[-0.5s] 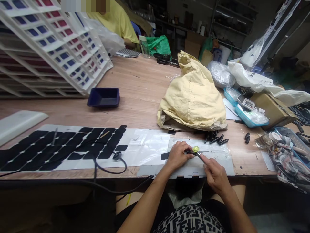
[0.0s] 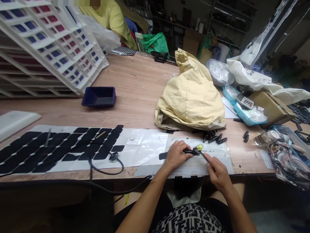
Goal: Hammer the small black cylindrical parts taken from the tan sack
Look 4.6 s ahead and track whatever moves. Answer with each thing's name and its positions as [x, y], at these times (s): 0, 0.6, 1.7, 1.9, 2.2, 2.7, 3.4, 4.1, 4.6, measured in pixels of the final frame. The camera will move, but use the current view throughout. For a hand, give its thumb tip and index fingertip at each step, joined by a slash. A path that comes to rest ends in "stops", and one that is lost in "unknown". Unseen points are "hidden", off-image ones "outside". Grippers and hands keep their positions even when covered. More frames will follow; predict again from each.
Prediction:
small hammer with yellow tip: [205, 158] [210, 157] [217, 153] [217, 153] [217, 153] [212, 155] [205, 158] [224, 153] [222, 153]
black cylindrical part: hidden [194, 139] [194, 139] [202, 141] [197, 142] [193, 149] [192, 151] [194, 154] hidden
left hand: [191, 154]/[191, 151] [190, 154]/[190, 151] [208, 178]/[205, 176] [208, 145]/[201, 142] [198, 145]/[196, 143] [192, 151]/[193, 148] [192, 154]/[193, 151] [195, 159]/[194, 157] [188, 190]/[186, 190]
right hand: [209, 164]/[203, 152] [211, 162]/[208, 151] [216, 157]/[215, 146] stops

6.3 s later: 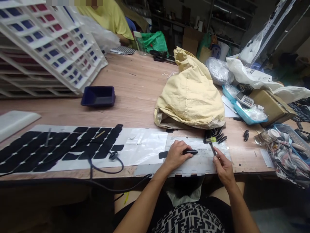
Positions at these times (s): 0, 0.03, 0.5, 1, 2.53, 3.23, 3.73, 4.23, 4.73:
small hammer with yellow tip: [215, 153] [213, 153] [200, 160] [209, 158] [220, 152] [220, 153] [212, 154] [203, 155] [207, 154]
black cylindrical part: hidden hidden hidden hidden [202, 134] [189, 147] stops
left hand: [191, 154]/[191, 150] [191, 154]/[192, 150] [191, 153]/[192, 151] [190, 154]/[192, 151] [208, 135]/[202, 136] [186, 149]/[188, 147] [192, 149]/[192, 146] stops
right hand: [214, 158]/[213, 147] [213, 159]/[211, 148] [206, 165]/[198, 154] [211, 163]/[207, 152] [219, 155]/[220, 145] [219, 155]/[220, 145] unknown

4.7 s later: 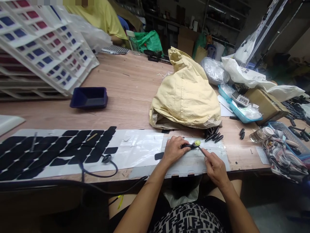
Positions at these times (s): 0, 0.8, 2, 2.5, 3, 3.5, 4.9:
small hammer with yellow tip: [204, 153] [220, 150] [220, 150] [218, 149] [204, 155] [201, 156] [219, 150]
black cylindrical part: [189, 146] [193, 194] hidden hidden hidden hidden hidden
black cylindrical part: hidden hidden [198, 137] [190, 148] [190, 148] [189, 148] hidden
left hand: [189, 148]/[190, 145] [192, 195]/[192, 195] [199, 141]/[197, 141] [189, 149]/[190, 146] [189, 150]/[190, 146] [189, 149]/[191, 147] [190, 198]/[193, 190]
right hand: [207, 158]/[202, 148] [220, 149]/[221, 141] [220, 150]/[220, 141] [218, 151]/[218, 141] [205, 158]/[200, 148] [204, 159]/[198, 149] [219, 151]/[219, 142]

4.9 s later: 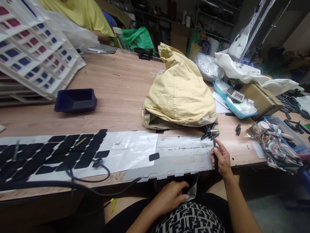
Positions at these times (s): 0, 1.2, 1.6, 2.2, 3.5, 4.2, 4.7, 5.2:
small hammer with yellow tip: [215, 146] [215, 146] [208, 148] [198, 151] [216, 145] stops
black cylindrical part: hidden hidden hidden hidden hidden [209, 135] [209, 133] [188, 145]
left hand: [187, 196]/[190, 188] [184, 148]/[185, 145] [185, 146]/[186, 143] [185, 146]/[187, 142] [183, 186]/[185, 185] [210, 137]/[212, 136] [209, 136]/[210, 134] [185, 148]/[188, 145]
right hand: [214, 148]/[215, 138] [214, 147]/[215, 137] [207, 152]/[205, 142] [200, 154]/[194, 145] [216, 145]/[216, 136] [219, 146]/[219, 137] stops

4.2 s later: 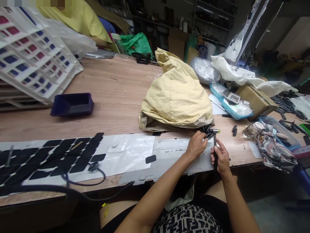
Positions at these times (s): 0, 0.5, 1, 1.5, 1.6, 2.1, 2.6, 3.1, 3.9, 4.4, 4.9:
small hammer with yellow tip: [215, 146] [215, 146] [215, 146] [211, 146] [209, 146] [197, 150] [198, 152] [214, 147] [214, 147] [217, 146] [217, 147]
black cylindrical part: [205, 137] [205, 134] [185, 147] [187, 146] [187, 147] [186, 145] [186, 147] [188, 148] hidden hidden hidden
left hand: [206, 138]/[208, 137] [205, 137]/[206, 135] [182, 149]/[185, 147] [186, 149]/[186, 146] [185, 149]/[186, 146] [185, 148]/[186, 145] [184, 148]/[186, 145] [185, 150]/[187, 148] [188, 193]/[191, 188] [209, 138]/[207, 136] [206, 137]/[206, 135]
right hand: [214, 146]/[215, 138] [214, 146]/[215, 138] [214, 146]/[215, 137] [210, 148]/[211, 138] [208, 149]/[209, 139] [199, 155]/[194, 145] [202, 156]/[195, 146] [213, 147]/[212, 139] [213, 148]/[213, 139] [217, 147]/[218, 139] [217, 147]/[218, 139]

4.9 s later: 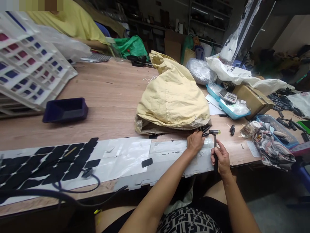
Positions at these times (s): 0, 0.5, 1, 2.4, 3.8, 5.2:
small hammer with yellow tip: [215, 147] [213, 146] [197, 151] [196, 150] [213, 145] [214, 144]
black cylindrical part: [204, 134] [182, 148] [182, 147] [182, 148] hidden hidden
left hand: [204, 137]/[203, 135] [180, 150]/[180, 148] [182, 149]/[183, 146] [181, 150]/[182, 147] [176, 200]/[180, 190] [181, 155]/[181, 152]
right hand: [215, 147]/[215, 139] [212, 147]/[213, 138] [200, 155]/[194, 147] [199, 154]/[193, 145] [212, 145]/[213, 137] [213, 145]/[214, 136]

